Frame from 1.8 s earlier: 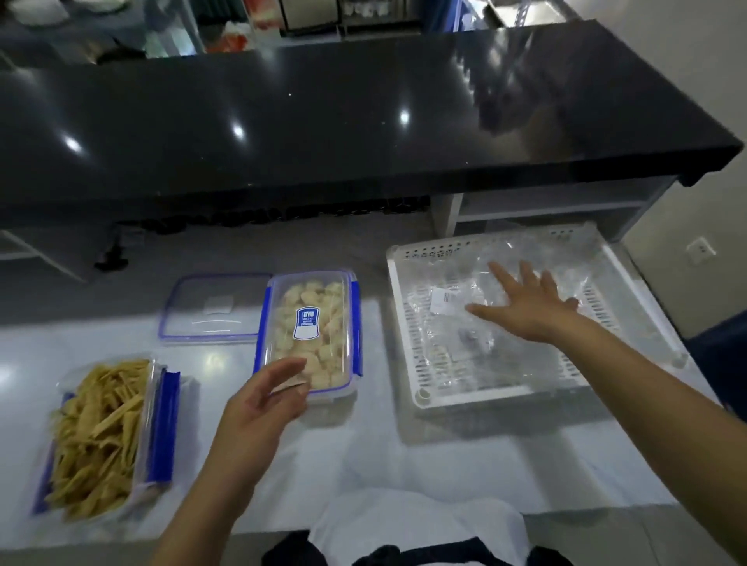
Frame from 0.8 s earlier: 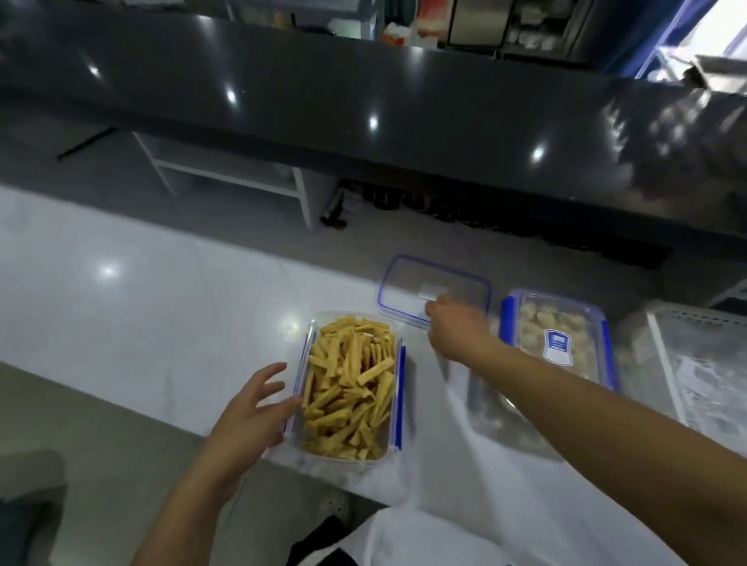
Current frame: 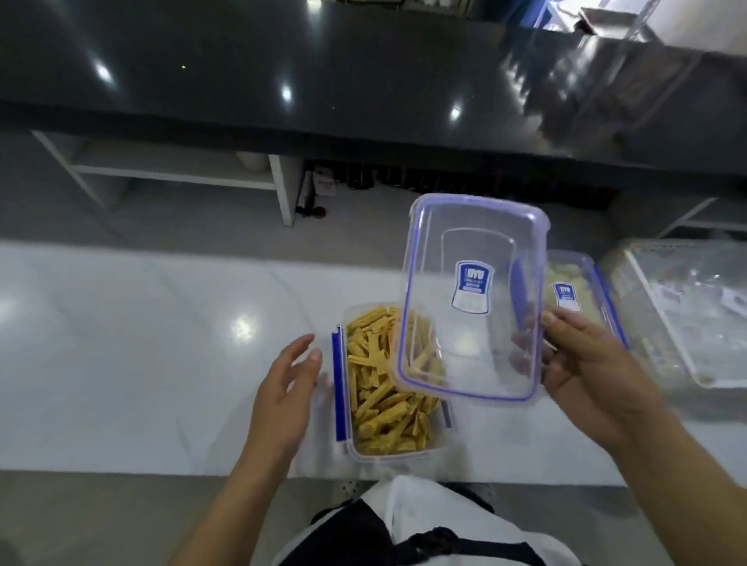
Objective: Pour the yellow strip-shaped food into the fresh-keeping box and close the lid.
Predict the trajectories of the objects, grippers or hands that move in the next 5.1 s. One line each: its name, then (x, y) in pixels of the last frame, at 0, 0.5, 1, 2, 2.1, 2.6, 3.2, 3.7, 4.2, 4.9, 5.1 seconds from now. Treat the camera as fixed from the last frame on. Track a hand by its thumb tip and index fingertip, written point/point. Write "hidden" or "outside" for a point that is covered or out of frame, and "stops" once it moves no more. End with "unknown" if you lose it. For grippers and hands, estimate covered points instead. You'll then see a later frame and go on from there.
clear lid with blue rim: (473, 296) (396, 363) (395, 382) (398, 337) (399, 339) (404, 332) (400, 337) (400, 336) (403, 331) (405, 326) (408, 326)
plastic box of yellow strips: (389, 383) (389, 383) (389, 383) (396, 346) (396, 345) (402, 340) (398, 344) (398, 343) (401, 338) stops
lidded box of pale round food: (572, 301) (572, 301) (572, 301) (572, 301) (572, 301) (572, 301) (572, 301) (572, 301) (572, 301) (563, 308) (553, 309)
left hand: (316, 347)/(316, 329) (357, 368)/(349, 334) (360, 389)/(369, 362) (357, 361)/(373, 332) (359, 352)/(369, 321) (365, 350)/(371, 322) (372, 339)/(334, 309) (371, 334)/(353, 319) (371, 331)/(358, 314) (371, 361)/(356, 335) (375, 359)/(359, 334)
right hand: (538, 322)/(518, 312) (439, 353)/(426, 350) (436, 395)/(425, 385) (442, 361)/(429, 342) (446, 361)/(431, 341) (448, 347)/(443, 331) (435, 346)/(455, 329) (438, 337)/(438, 332) (441, 333)/(443, 329) (599, 331)/(594, 302) (599, 333)/(600, 304)

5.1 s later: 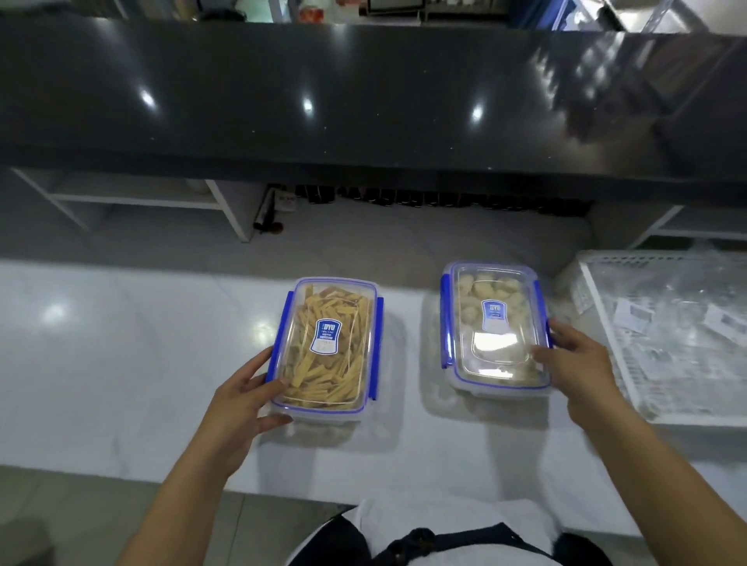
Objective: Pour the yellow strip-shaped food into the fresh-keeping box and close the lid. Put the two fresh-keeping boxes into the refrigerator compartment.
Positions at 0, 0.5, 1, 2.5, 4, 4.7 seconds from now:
clear lid with blue rim: (327, 343) (351, 341) (355, 340) hidden hidden hidden
plastic box of yellow strips: (327, 351) (351, 348) (355, 347) hidden hidden hidden
lidded box of pale round food: (495, 327) (461, 347) (460, 349) outside outside outside
left hand: (285, 376)/(278, 350) (316, 379)/(304, 350) (320, 361)/(299, 329) outside outside outside
right hand: (533, 355)/(542, 323) (499, 365)/(508, 330) (501, 365)/(506, 350) outside unknown

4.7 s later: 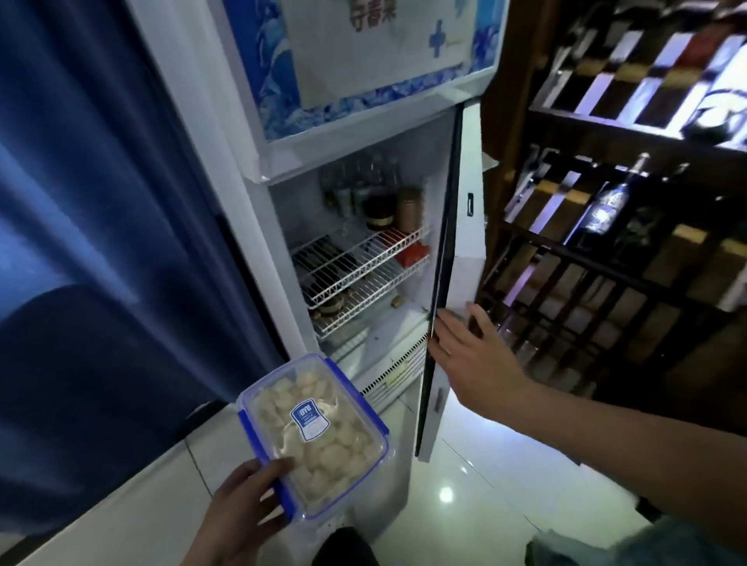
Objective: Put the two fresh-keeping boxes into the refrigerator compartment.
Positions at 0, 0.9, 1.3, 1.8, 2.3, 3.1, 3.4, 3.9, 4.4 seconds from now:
lidded box of pale round food: (313, 433) (408, 337) (422, 283) (422, 252) (388, 229) (365, 225) (366, 224) (366, 225) (373, 215)
glass refrigerator door: (455, 286) (551, 274) (503, 216) stops
left hand: (303, 468)/(293, 469) (393, 355)/(386, 353) (406, 298)/(404, 294) (410, 266)/(400, 267) (388, 246)/(383, 241) (373, 247)/(353, 239) (370, 245)/(348, 239) (365, 252)/(352, 243) (376, 229)/(350, 230)
right hand: (466, 366)/(456, 341) (568, 318)/(630, 289) (572, 296)/(614, 278) (451, 256)/(444, 251) (411, 230)/(406, 227) (393, 233)/(386, 226) (397, 237)/(390, 233) (397, 235)/(391, 231) (407, 232)/(397, 218)

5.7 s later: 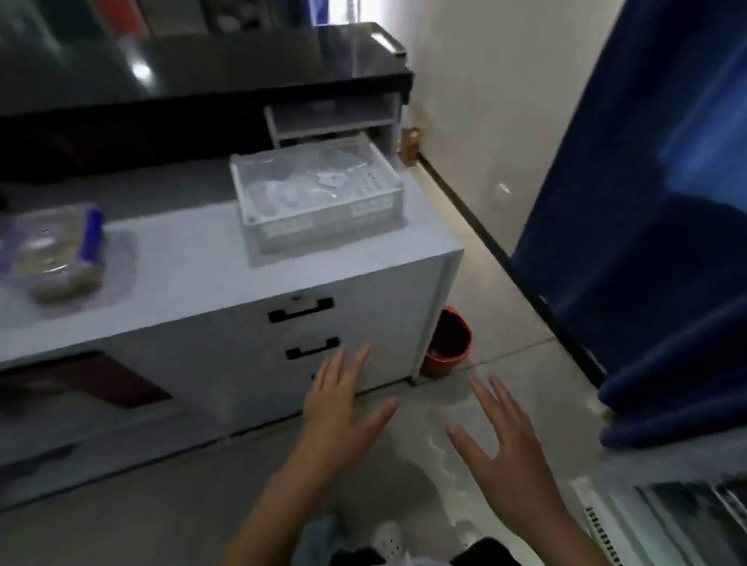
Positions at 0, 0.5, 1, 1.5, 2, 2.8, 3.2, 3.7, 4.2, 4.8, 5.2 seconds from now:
clear lid with blue rim: (49, 239) (49, 239) (49, 239) (49, 239) (65, 232) (436, 279) (626, 420) outside outside outside outside
plastic box of yellow strips: (54, 257) (54, 257) (54, 257) (54, 257) (75, 242) (435, 288) (615, 424) outside outside outside outside
left hand: (390, 395)/(363, 342) (194, 388)/(157, 370) (63, 272)/(19, 262) outside (29, 244)/(39, 234) (393, 256)/(417, 241) (568, 390)/(609, 358) outside outside outside outside
right hand: (444, 427)/(462, 375) (277, 350)/(277, 317) (165, 255)/(161, 238) (67, 234)/(97, 236) (91, 228)/(104, 226) (458, 316)/(481, 305) (618, 478)/(676, 472) outside outside outside outside

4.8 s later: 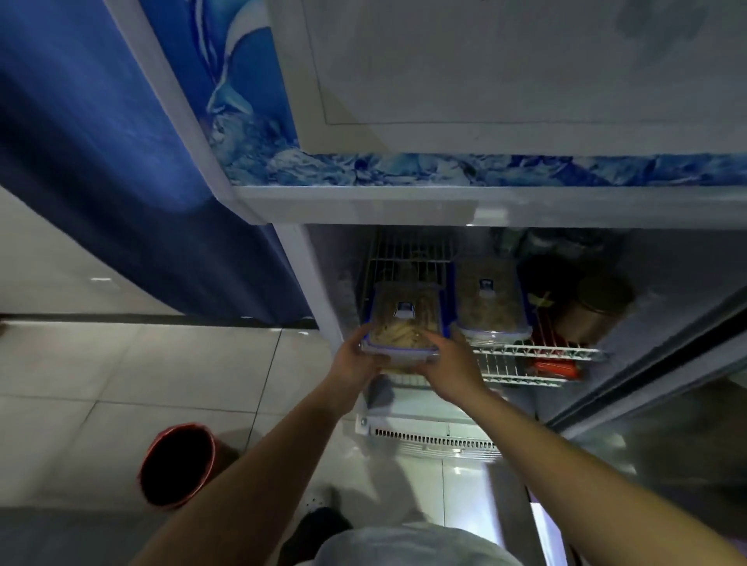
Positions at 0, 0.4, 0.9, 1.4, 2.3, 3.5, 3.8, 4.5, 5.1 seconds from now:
clear lid with blue rim: (404, 314) (401, 286) (401, 289) (401, 288) (400, 292) (400, 292) (400, 292) (400, 292) hidden
plastic box of yellow strips: (404, 322) (401, 294) (401, 295) (401, 294) (397, 304) (397, 304) (397, 304) (397, 304) hidden
glass refrigerator door: (671, 455) (671, 455) (671, 455) (671, 455) (671, 455) outside outside outside (471, 439)
left hand: (393, 359)/(389, 329) (388, 360)/(383, 309) (383, 362)/(384, 316) (390, 359)/(383, 315) (525, 499)/(570, 429) unknown
right hand: (415, 362)/(416, 328) (422, 328)/(410, 302) (418, 346)/(410, 305) (414, 361)/(409, 313) outside/(746, 542) unknown

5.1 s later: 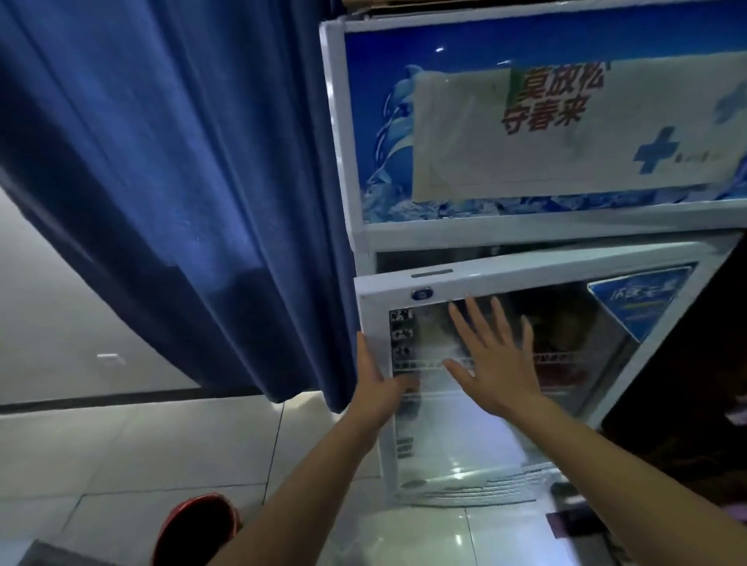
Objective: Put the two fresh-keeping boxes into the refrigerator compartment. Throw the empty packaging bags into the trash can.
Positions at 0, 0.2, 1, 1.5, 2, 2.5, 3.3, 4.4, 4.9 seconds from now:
glass refrigerator door: (525, 368) (526, 352) (521, 340) hidden hidden hidden hidden hidden hidden
left hand: (420, 377)/(384, 326) (411, 343)/(381, 304) (352, 407)/(316, 372) outside unknown
right hand: (444, 361)/(456, 307) (467, 356)/(466, 297) (419, 363)/(417, 313) outside/(133, 564) outside outside outside outside unknown

